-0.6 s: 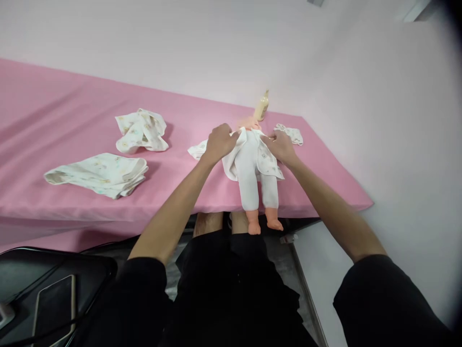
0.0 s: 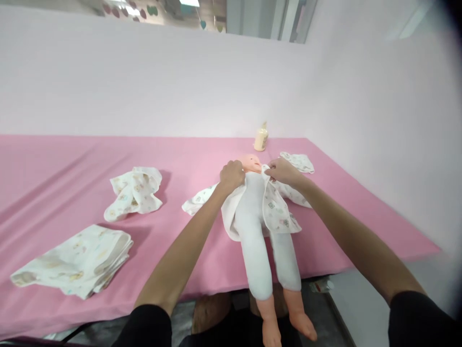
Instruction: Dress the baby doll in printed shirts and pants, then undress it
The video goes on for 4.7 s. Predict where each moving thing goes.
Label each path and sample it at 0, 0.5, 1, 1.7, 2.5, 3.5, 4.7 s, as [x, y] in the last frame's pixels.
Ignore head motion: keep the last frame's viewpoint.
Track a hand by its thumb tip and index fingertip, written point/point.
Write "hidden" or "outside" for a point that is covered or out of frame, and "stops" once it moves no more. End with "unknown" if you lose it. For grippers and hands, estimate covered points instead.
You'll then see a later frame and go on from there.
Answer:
left hand: [239, 172]/[240, 172] [220, 173]/[223, 174] unknown
right hand: [269, 174]/[271, 175] [267, 169]/[273, 171] [269, 166]/[273, 169] [261, 169]/[267, 173] [254, 167]/[251, 168] [252, 171]/[246, 170] [252, 174]/[244, 169]

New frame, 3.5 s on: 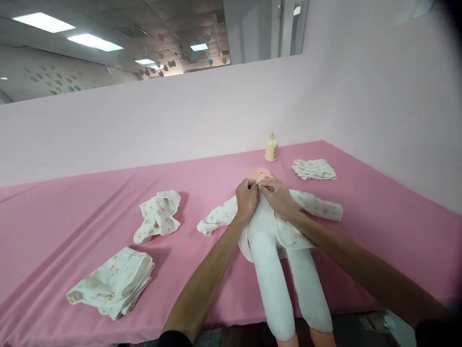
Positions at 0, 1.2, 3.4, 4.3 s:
left hand: [257, 185]/[260, 183] [259, 182]/[262, 183] [253, 190]/[256, 196] [249, 199]/[246, 201]
right hand: [261, 186]/[255, 185] [261, 189]/[253, 184] [262, 200]/[256, 195] [284, 194]/[281, 198]

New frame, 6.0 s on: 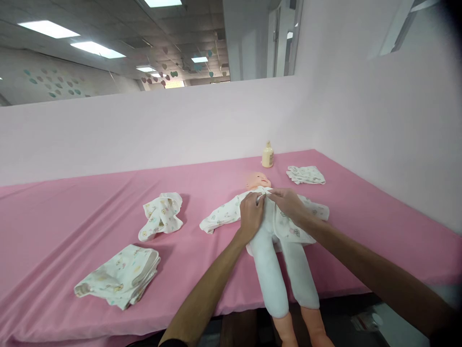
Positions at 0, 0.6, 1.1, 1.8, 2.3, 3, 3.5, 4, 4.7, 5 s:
left hand: [262, 195]/[265, 200] [261, 196]/[259, 207] [261, 197]/[260, 205] [259, 194]/[260, 204] [259, 195]/[260, 204] [251, 225]/[241, 229] [255, 214]/[255, 224] [261, 214]/[265, 217] [272, 215]/[276, 218] [271, 216]/[276, 221]
right hand: [268, 195]/[271, 203] [267, 196]/[262, 206] [267, 204]/[257, 193] [268, 203]/[259, 191] [269, 204]/[260, 194] [278, 234]/[268, 214] [282, 231]/[271, 219] [283, 212]/[286, 221] [280, 211]/[280, 221] [280, 214]/[277, 223]

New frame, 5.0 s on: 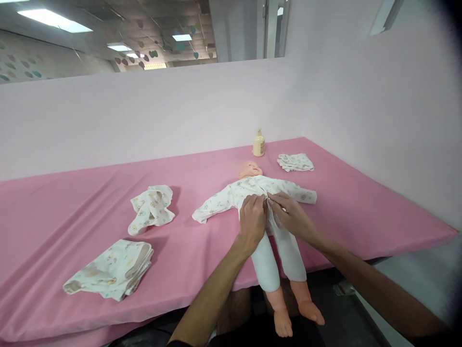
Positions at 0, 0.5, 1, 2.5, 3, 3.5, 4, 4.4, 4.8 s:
right hand: [270, 200]/[267, 209] [270, 198]/[262, 196] [266, 197]/[260, 196] [279, 207]/[283, 212] [276, 200]/[273, 203] [271, 200]/[267, 200] [267, 200]/[263, 197] [265, 203]/[258, 201] [265, 203]/[260, 195]

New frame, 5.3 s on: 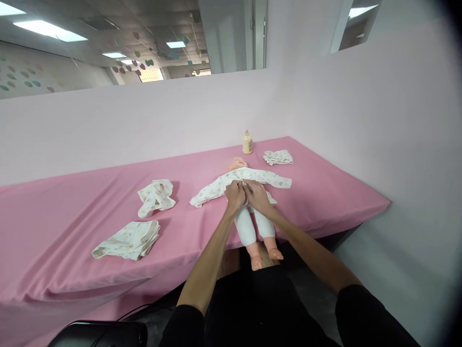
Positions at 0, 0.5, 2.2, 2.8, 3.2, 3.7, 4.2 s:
white baby pants with green print: [278, 157] [278, 157] [275, 155] [307, 171] [301, 301] [270, 282] [259, 295]
right hand: [246, 185]/[239, 180] [253, 198]/[249, 184] [265, 159]/[267, 156] [318, 152]/[313, 151] [348, 319]/[325, 260] [305, 333]/[289, 270] [284, 301]/[270, 276]

